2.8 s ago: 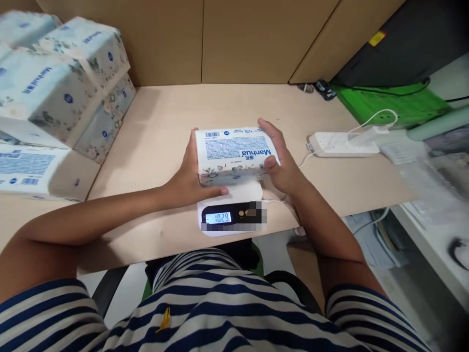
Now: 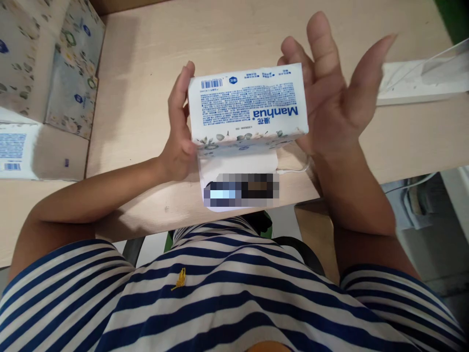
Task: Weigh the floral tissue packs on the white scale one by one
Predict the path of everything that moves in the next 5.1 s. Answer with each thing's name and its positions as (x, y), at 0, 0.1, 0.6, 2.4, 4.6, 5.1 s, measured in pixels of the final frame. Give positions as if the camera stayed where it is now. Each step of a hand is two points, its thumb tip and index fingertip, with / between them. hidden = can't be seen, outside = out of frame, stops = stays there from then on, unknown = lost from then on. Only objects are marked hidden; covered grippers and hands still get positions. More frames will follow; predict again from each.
floral Manhua tissue pack: (248, 108) (248, 108) (245, 112) outside hidden hidden
left hand: (185, 151)/(184, 73) (207, 168)/(190, 76) (223, 167)/(189, 69) outside unknown

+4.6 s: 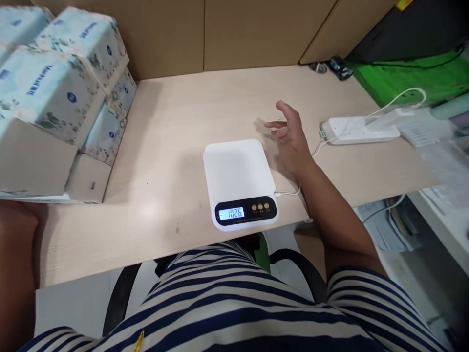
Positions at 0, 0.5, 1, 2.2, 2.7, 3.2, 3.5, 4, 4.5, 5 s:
right hand: (279, 133)/(274, 104) (277, 132)/(275, 100) (255, 159)/(260, 116) unknown

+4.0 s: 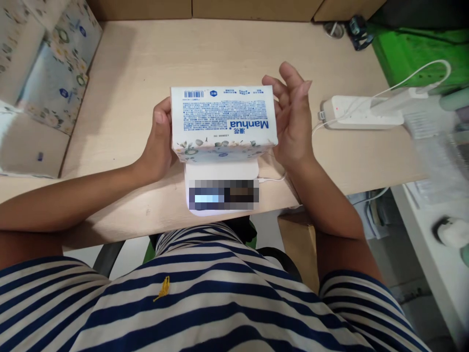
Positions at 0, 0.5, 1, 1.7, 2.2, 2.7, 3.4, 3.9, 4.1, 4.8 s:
floral Manhua tissue pack: (223, 121) (223, 121) (223, 121) (223, 123) (218, 110) (239, 8) outside (247, 11) stops
left hand: (158, 110)/(197, 101) (161, 114)/(198, 103) (161, 113)/(204, 102) (173, 163)/(173, 87) (190, 140)/(153, 56) (232, 36)/outside (226, 18)/(217, 52) (237, 46)/(242, 33) (237, 58)/(239, 50) (230, 112)/(241, 87)
right hand: (301, 91)/(276, 61) (306, 88)/(274, 63) (303, 90)/(270, 64) (305, 92)/(270, 65) (294, 75)/(268, 59) (301, 68)/(309, 18) (283, 86)/(301, 24) (278, 86)/(288, 36) (278, 85)/(285, 39) (270, 106)/(274, 74)

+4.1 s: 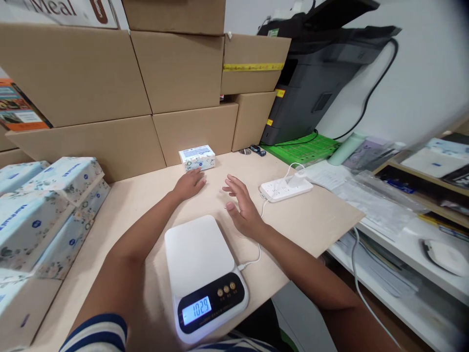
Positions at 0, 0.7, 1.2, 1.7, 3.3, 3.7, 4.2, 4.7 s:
floral Manhua tissue pack: (23, 311) (23, 311) (1, 340) (56, 335) (205, 233) (213, 232) (208, 235) (208, 232)
left hand: (204, 181)/(205, 175) (189, 256)/(196, 232) (30, 342)/(14, 302) outside/(17, 309) (184, 283)/(166, 222) (185, 276)/(180, 223) (193, 305)/(167, 225) (144, 261)/(167, 218)
right hand: (225, 205)/(221, 181) (230, 210)/(226, 190) unknown

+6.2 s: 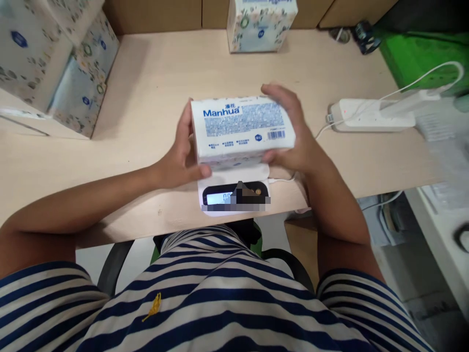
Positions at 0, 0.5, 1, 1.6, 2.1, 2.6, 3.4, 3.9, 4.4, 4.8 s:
floral Manhua tissue pack: (242, 131) (247, 111) outside outside outside outside outside stops
floral Manhua tissue pack: (29, 47) (29, 47) (29, 47) (29, 47) (29, 47) (29, 47) (11, 63) (85, 82) (171, 104) (239, 128)
left hand: (211, 179)/(199, 93) (212, 151)/(180, 94) (208, 146)/(189, 104) (207, 147)/(197, 112) (205, 148)/(196, 114) (208, 150)/(198, 116) outside unknown
right hand: (276, 162)/(271, 80) (248, 148)/(291, 78) outside (262, 19)/outside (257, 21)/outside (257, 23)/outside (290, 93)/(327, 52) (305, 83)/(336, 42) (312, 78)/(351, 25) (316, 74)/(353, 27)

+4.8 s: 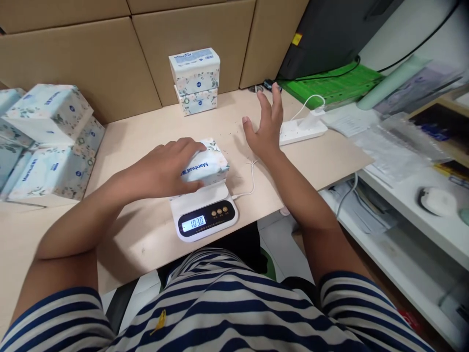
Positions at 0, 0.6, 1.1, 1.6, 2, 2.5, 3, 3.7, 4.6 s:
floral Manhua tissue pack: (198, 168) (192, 169) (192, 169) (192, 169) (192, 169) (192, 169) (197, 167) (197, 169) (203, 130)
left hand: (201, 184)/(205, 153) (172, 183)/(173, 136) (137, 173)/(141, 156) (140, 178)/(145, 160) (142, 179)/(145, 160) (130, 195)/(134, 159) (191, 208)/(166, 160) (190, 207)/(158, 157) (169, 192)/(154, 164)
right hand: (244, 121)/(253, 93) (249, 120)/(261, 89) (249, 126)/(262, 94) (241, 131)/(249, 101) (239, 131)/(248, 100) (261, 118)/(222, 115) (219, 197)/(209, 133) (215, 197)/(205, 132) (209, 136)/(226, 99)

